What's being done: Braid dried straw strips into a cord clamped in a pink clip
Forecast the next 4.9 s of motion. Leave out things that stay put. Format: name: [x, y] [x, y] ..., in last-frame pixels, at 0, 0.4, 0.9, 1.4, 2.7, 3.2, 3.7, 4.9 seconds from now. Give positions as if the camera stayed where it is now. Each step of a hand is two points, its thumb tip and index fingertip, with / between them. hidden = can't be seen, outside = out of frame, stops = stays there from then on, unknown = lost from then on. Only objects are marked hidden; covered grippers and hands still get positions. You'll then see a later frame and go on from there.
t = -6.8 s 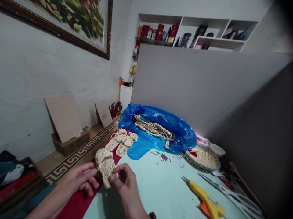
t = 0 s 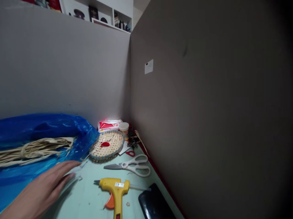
bunch of dried straw strips: hidden hidden hidden hidden hidden [50, 153] [46, 160] hidden

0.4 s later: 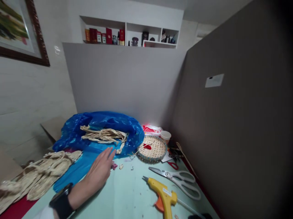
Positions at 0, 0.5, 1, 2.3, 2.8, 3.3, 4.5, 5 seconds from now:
bunch of dried straw strips: hidden hidden hidden hidden [116, 140] [121, 145] outside outside
left hand: [110, 161]/[116, 151] [110, 165]/[113, 158] [106, 161]/[112, 152] [111, 145]/[112, 136] [114, 144]/[113, 137] [111, 135]/[114, 134] [116, 218]/outside outside

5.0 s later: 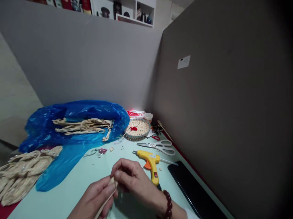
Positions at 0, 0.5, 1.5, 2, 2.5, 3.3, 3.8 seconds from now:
bunch of dried straw strips: [105, 201] [115, 187] [82, 204] [65, 214] outside [79, 185] outside
pink binder clip: [103, 151] [103, 151] [103, 151] [99, 159] [92, 171] [94, 181] [99, 168]
left hand: [118, 181]/[118, 194] [117, 185]/[116, 204] [105, 196]/[106, 209] [85, 174]/[85, 186] [80, 171]/[84, 177] [91, 179]/[86, 188] [93, 185]/[96, 192]
right hand: [114, 174]/[112, 177] [116, 175]/[115, 178] [101, 190]/[116, 202] [98, 152]/[101, 153] [86, 171]/[92, 170] [89, 189]/[97, 186] [98, 173]/[95, 168]

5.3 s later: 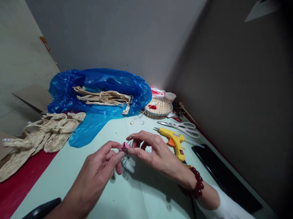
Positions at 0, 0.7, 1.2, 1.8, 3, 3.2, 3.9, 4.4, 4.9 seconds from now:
bunch of dried straw strips: hidden [105, 170] [108, 164] [123, 155] [120, 162] [120, 162] [143, 172] [143, 174] [138, 180]
pink binder clip: [125, 148] [121, 147] [122, 142] [134, 133] [135, 134] [136, 133] [143, 136] stops
left hand: [125, 149]/[124, 154] [124, 143]/[123, 152] [124, 138]/[122, 150] [137, 128]/[136, 140] [138, 131]/[135, 141] [138, 131]/[136, 141] [148, 146]/[147, 154] [151, 157]/[144, 168] [145, 165]/[138, 163]
right hand: [128, 151]/[127, 142] [138, 140]/[136, 148] [141, 130]/[140, 134] [151, 117]/[149, 120] [156, 122]/[154, 124] [158, 119]/[154, 121] [145, 143]/[147, 149] [145, 153]/[146, 152] [149, 155]/[150, 158]

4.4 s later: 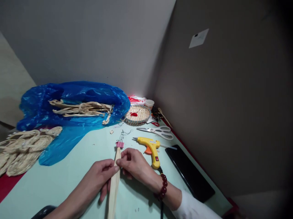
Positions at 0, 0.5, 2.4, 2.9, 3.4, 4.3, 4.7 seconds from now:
bunch of dried straw strips: [114, 182] [108, 190] [114, 164] [117, 177] [117, 182] stops
left hand: [122, 165]/[117, 176] [117, 173]/[112, 172] [107, 176]/[110, 178] [119, 161]/[118, 164] [120, 162]/[116, 165] [118, 164]/[113, 168] [119, 166]/[114, 169]
right hand: [119, 161]/[120, 160] [121, 163]/[122, 166] unknown

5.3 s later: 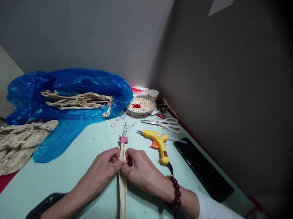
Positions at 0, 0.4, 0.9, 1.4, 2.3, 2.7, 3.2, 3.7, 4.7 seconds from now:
bunch of dried straw strips: [123, 181] [122, 179] [123, 180] [115, 190] [112, 192] [125, 181] [123, 175] [123, 175] [119, 173]
left hand: [122, 160]/[116, 164] [122, 160]/[118, 165] [119, 154]/[113, 160] [109, 163]/[109, 168] unknown
right hand: [126, 165]/[128, 167] [127, 166]/[128, 167] [129, 166]/[129, 164] [129, 167]/[129, 165] [128, 167]/[129, 166] [124, 168]/[124, 171] [125, 163]/[129, 169] [123, 160]/[128, 167] [119, 164]/[127, 166]

